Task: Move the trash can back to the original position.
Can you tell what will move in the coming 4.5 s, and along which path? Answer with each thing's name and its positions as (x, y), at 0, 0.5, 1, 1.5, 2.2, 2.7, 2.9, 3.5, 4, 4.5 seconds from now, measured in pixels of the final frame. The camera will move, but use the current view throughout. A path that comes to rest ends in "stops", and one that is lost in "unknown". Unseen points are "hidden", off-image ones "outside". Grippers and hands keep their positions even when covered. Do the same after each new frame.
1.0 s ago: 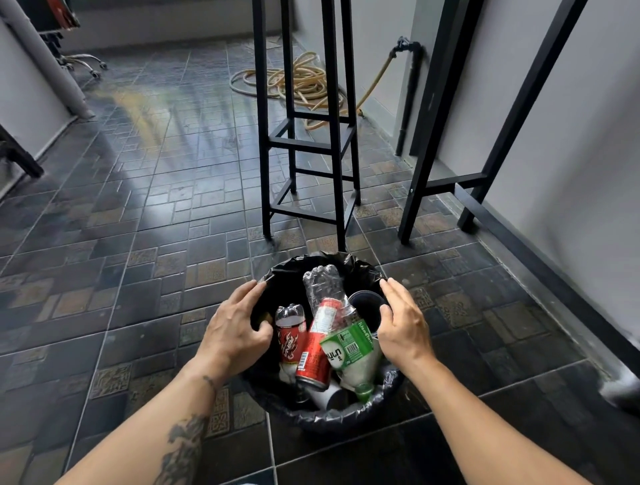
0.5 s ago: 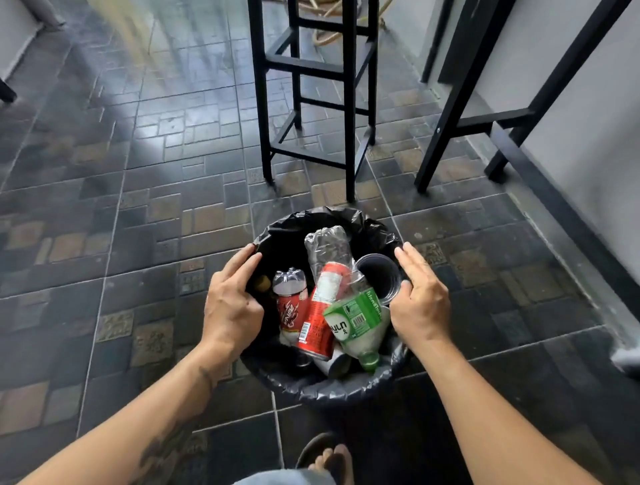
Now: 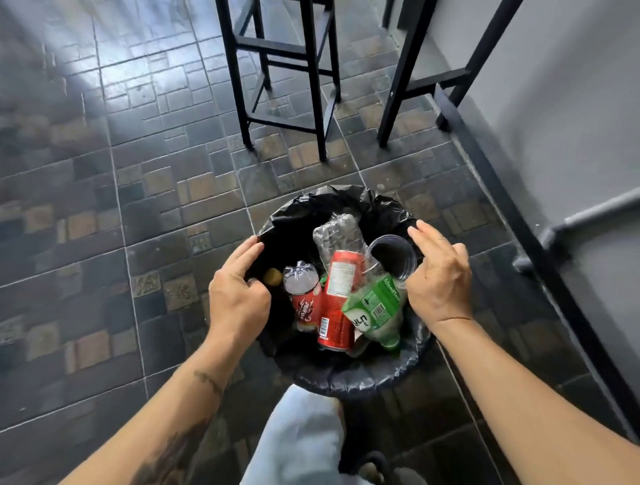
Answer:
black-lined trash can with bottles and cans: (342, 290) hidden hidden hidden hidden hidden hidden outside outside hidden

